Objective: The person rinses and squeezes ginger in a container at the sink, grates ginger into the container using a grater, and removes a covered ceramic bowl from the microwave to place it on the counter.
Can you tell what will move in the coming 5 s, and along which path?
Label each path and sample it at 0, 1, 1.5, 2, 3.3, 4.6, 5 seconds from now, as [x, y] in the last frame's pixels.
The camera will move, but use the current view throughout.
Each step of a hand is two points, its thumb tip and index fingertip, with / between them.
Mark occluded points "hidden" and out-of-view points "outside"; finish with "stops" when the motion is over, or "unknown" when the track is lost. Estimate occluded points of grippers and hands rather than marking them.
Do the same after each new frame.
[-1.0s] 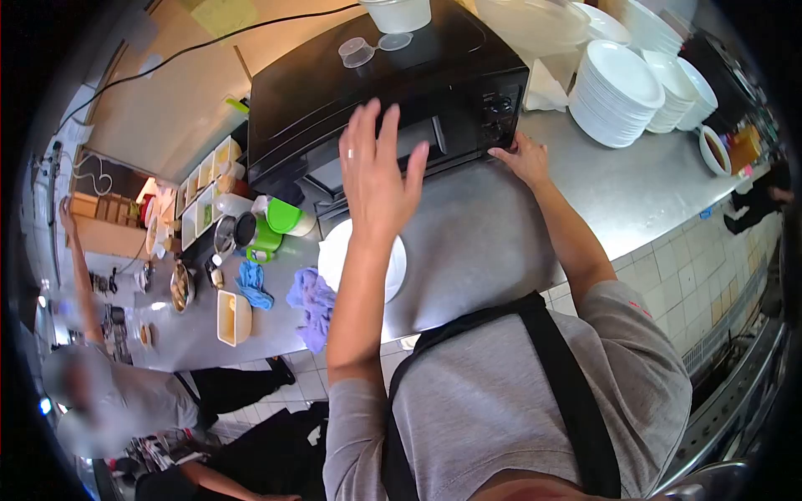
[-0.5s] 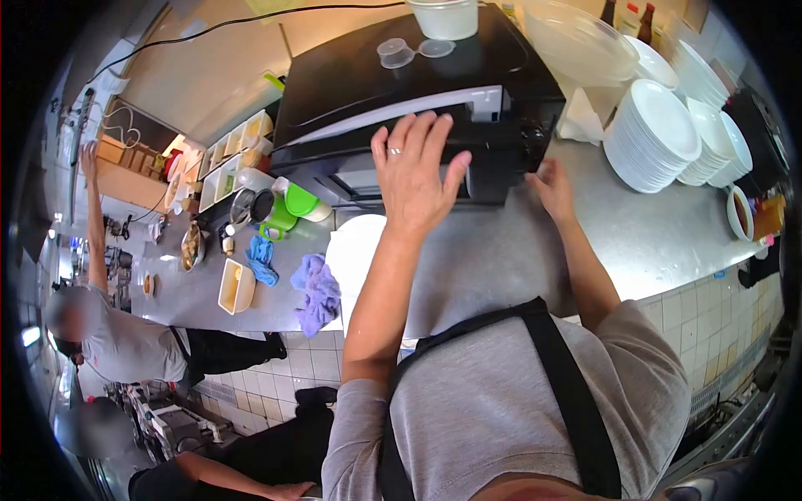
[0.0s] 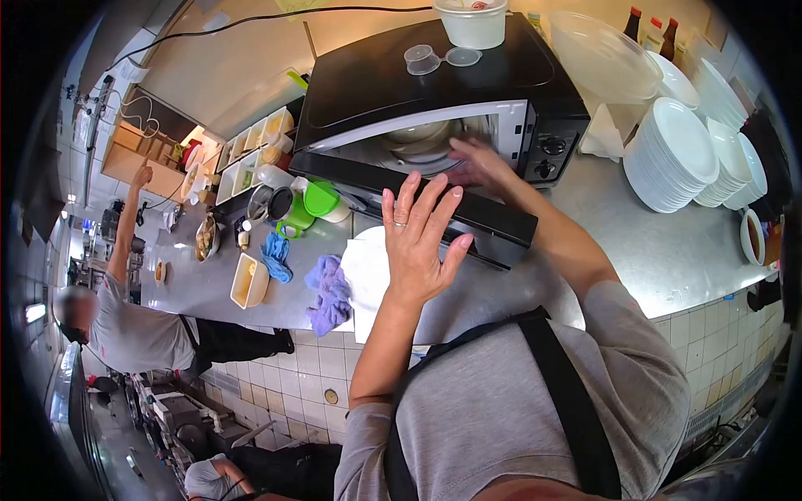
black microwave door: [407, 209] [406, 222] [405, 235] [397, 182] [383, 188] stops
beige ceramic bowl with lid: [420, 135] [443, 167] [518, 230] [568, 292] [299, 385] [192, 320] [179, 281]
round white plate: [376, 271] [376, 271] [376, 271] [376, 271] [324, 374] [206, 326] [189, 285]
left hand: [470, 233]/[457, 194] [453, 262]/[438, 225] [439, 286]/[423, 247] [476, 196]/[450, 158] [319, 407]/[309, 391] [203, 341]/[203, 334] [184, 299]/[187, 292]
right hand: [454, 142]/[452, 144] [485, 188]/[476, 185] [556, 242]/[545, 229] [610, 302]/[598, 288] [326, 380]/[321, 356] [197, 315]/[201, 300] [185, 279]/[192, 265]

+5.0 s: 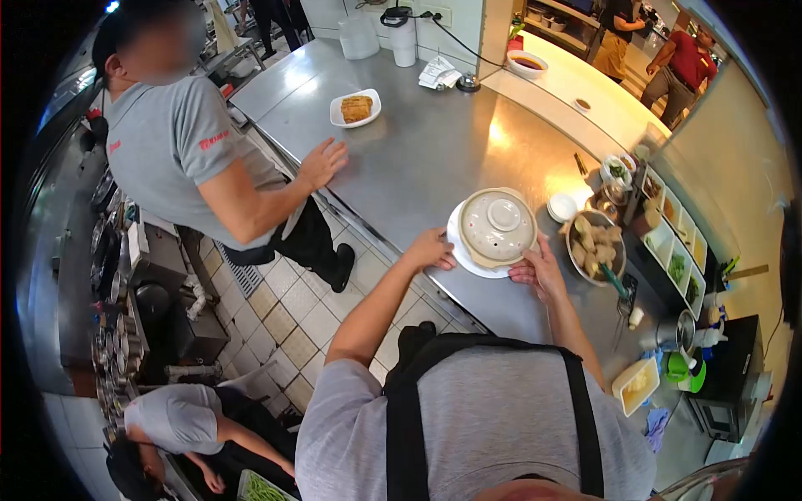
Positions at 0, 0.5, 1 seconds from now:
beige ceramic bowl with lid: [497, 227] [493, 154] [497, 149]
round white plate: [486, 239] [482, 166] [490, 160]
small white dish of fried food: [356, 109] [357, 109] [413, 128]
left hand: [451, 245]/[453, 232] [359, 119]/[358, 121] [395, 144]/[390, 134]
right hand: [526, 251]/[534, 233] [516, 176]/[528, 171] [519, 196]/[529, 186]

